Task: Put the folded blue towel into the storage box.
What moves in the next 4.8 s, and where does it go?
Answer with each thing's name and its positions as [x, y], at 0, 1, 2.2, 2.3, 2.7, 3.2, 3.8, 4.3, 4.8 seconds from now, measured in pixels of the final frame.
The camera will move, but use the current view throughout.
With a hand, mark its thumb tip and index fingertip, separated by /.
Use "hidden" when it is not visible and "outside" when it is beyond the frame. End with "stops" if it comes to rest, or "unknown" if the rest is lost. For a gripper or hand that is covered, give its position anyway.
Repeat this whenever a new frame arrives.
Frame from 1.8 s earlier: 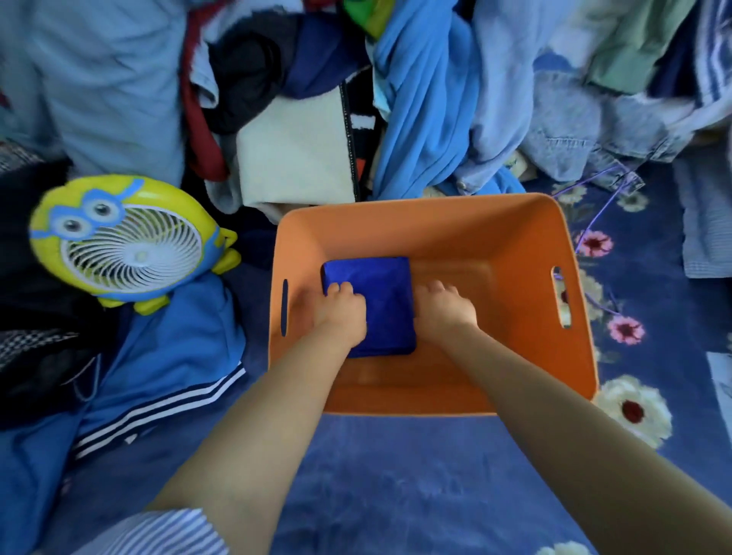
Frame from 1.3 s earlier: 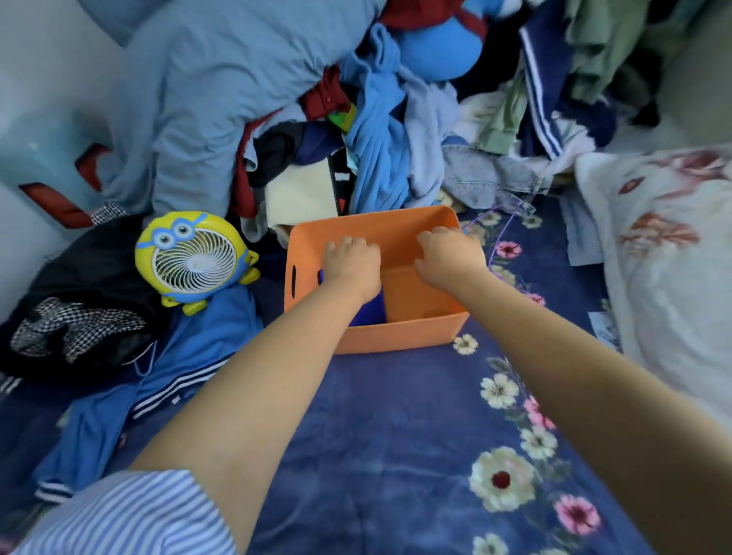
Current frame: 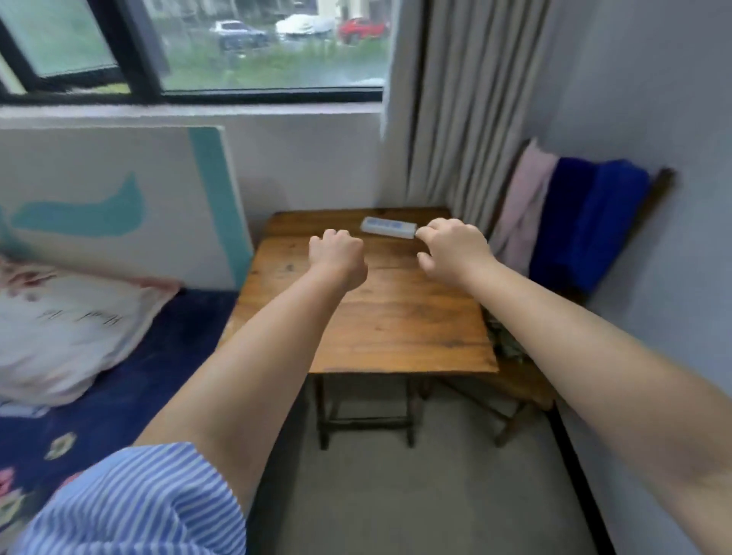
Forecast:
blue towel: [609, 223] [609, 223] [630, 189] [638, 173] [627, 105] [449, 127] [340, 195] [328, 267] [331, 287]
left hand: [356, 256]/[349, 251] [546, 169]/[544, 165] [639, 128]/[639, 132] [647, 108]/[650, 113] [597, 51]/[599, 56] [407, 66]/[413, 67] [285, 165]/[290, 164] [285, 268]/[282, 264] [284, 291]/[280, 299]
right hand: [416, 249]/[418, 229] [635, 166]/[638, 172] [679, 135]/[671, 138] [688, 115]/[678, 120] [658, 29]/[652, 28] [478, 43]/[473, 40] [356, 138]/[351, 139] [329, 259]/[327, 261] [342, 273]/[348, 275]

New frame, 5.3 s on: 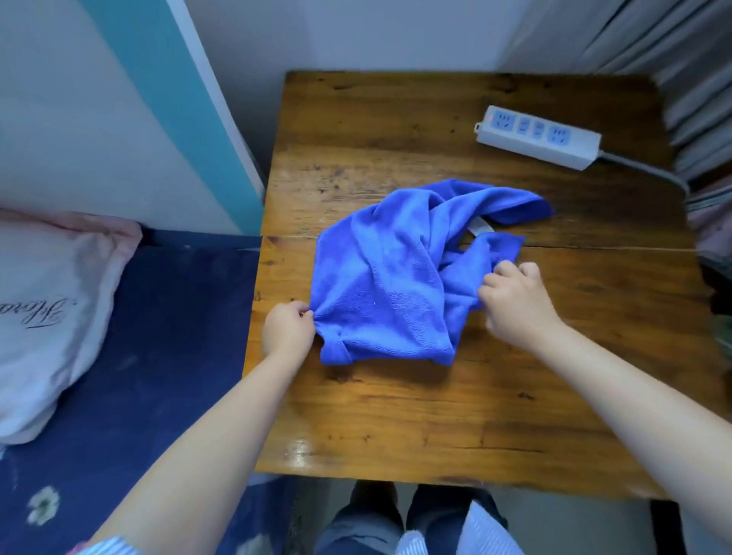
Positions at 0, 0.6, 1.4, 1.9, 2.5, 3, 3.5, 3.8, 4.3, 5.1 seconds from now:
blue towel: [406, 272] [434, 307] [395, 293] [381, 294] [410, 302] [421, 308] outside [487, 48] [415, 309] [410, 324]
left hand: [304, 308]/[308, 317] [341, 309]/[339, 318] [270, 317]/[275, 331] [264, 305]/[270, 311] [288, 316]/[286, 323] [288, 260]/[287, 275] outside outside/[156, 25] [292, 379]/[284, 387] [289, 365]/[290, 374]
right hand: [503, 331]/[501, 324] [453, 320]/[487, 344] [428, 295]/[432, 313] [400, 269]/[402, 286] [503, 304]/[516, 317] [518, 234]/[533, 251] unknown

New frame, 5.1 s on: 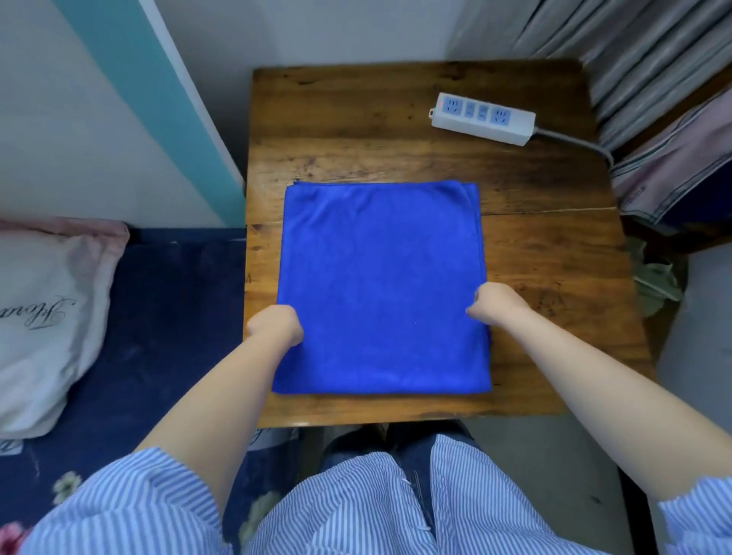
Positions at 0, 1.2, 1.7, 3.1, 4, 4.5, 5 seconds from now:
blue towel: [383, 286] [386, 272] [387, 281] [428, 32] outside [375, 223] [369, 276]
left hand: [283, 331]/[284, 337] [303, 177]/[303, 182] [312, 187]/[306, 188] [153, 20]/outside outside [258, 282]/[273, 282] [273, 369]/[287, 361]
right hand: [479, 310]/[484, 319] [472, 184]/[468, 189] [466, 192]/[462, 197] outside outside [489, 281]/[482, 278] [466, 369]/[457, 355]

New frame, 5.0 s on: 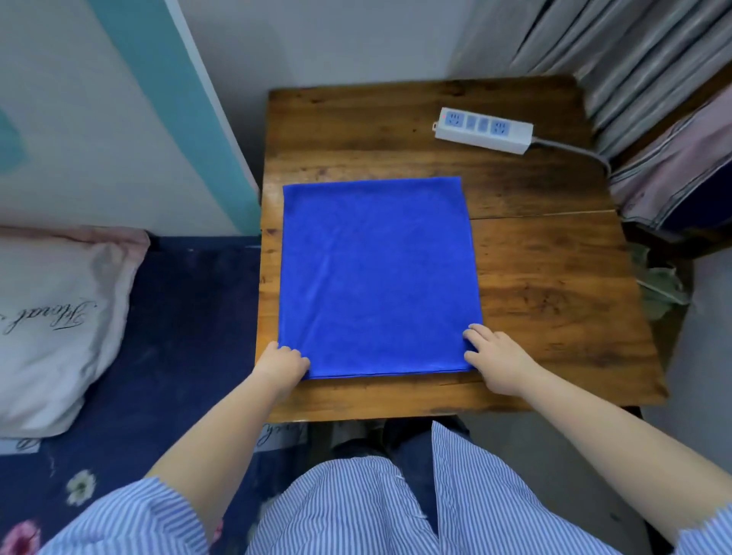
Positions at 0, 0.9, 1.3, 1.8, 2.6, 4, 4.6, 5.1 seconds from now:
blue towel: [377, 277] [384, 273] [384, 269] [385, 268] [384, 269] [389, 245] [389, 261] [392, 263]
left hand: [286, 366]/[298, 360] [371, 207]/[361, 194] [375, 207]/[358, 206] [376, 205]/[358, 201] [333, 195]/[319, 190] [292, 253]/[293, 253] [292, 310]/[290, 312] [293, 333]/[293, 333]
right hand: [473, 366]/[464, 354] [474, 182]/[467, 184] [457, 185]/[453, 188] [473, 170]/[465, 175] [457, 172]/[453, 161] [502, 233]/[493, 230] [503, 296]/[497, 293] [499, 307]/[500, 316]

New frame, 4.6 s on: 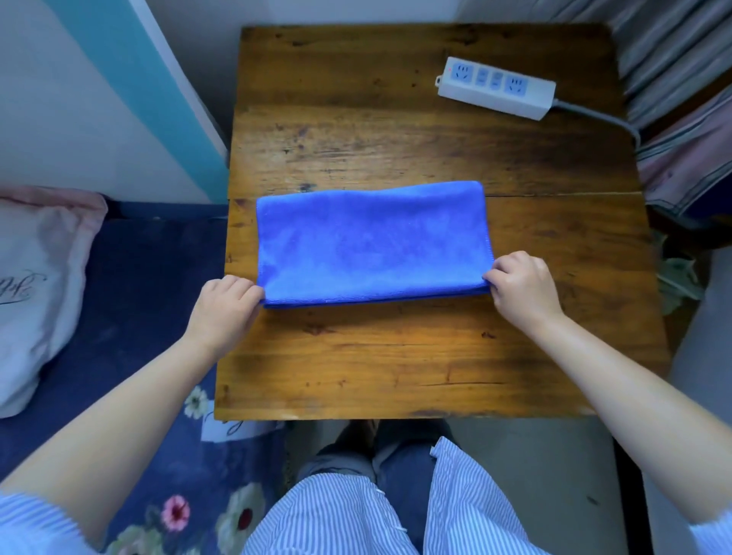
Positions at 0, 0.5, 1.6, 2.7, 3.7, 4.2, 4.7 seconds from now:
blue towel: [374, 244] [377, 245] [379, 245] [376, 241] [309, 242] stops
left hand: [257, 296]/[256, 298] [259, 322]/[260, 322] [288, 210]/[257, 191] [376, 244]/[355, 213] [215, 347]/[218, 342] [271, 284]/[248, 275] [257, 286]/[243, 272]
right hand: [503, 289]/[497, 285] [498, 302]/[498, 311] [459, 192]/[473, 169] [465, 257]/[496, 232] [274, 278]/[275, 254] [325, 310]/[324, 274] [312, 279]/[327, 255]

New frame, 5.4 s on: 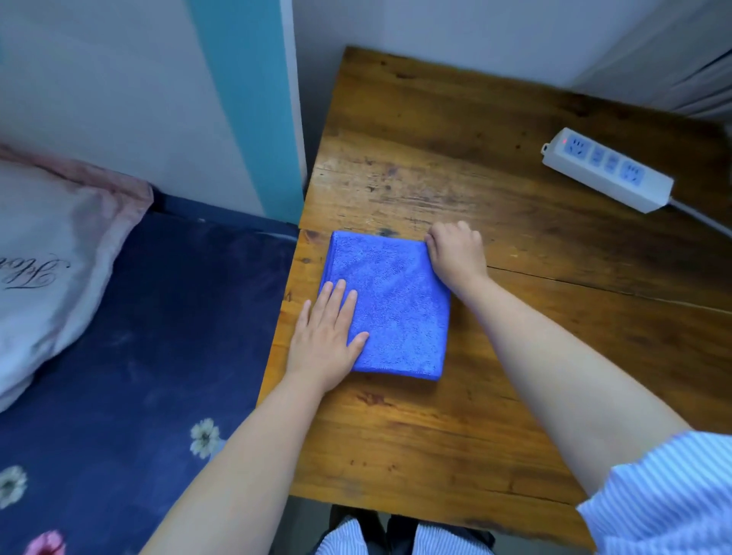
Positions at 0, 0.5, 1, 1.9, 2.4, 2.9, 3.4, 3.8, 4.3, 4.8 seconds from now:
blue towel: [387, 303] [386, 301] [386, 297] [433, 438] outside hidden hidden hidden outside outside
left hand: [364, 333]/[352, 281] [381, 373]/[369, 333] [363, 402]/[361, 353] [359, 429]/[359, 394] outside unknown
right hand: [430, 231]/[437, 235] [412, 384]/[413, 358] [435, 358]/[428, 357] [522, 405]/[493, 373] outside unknown

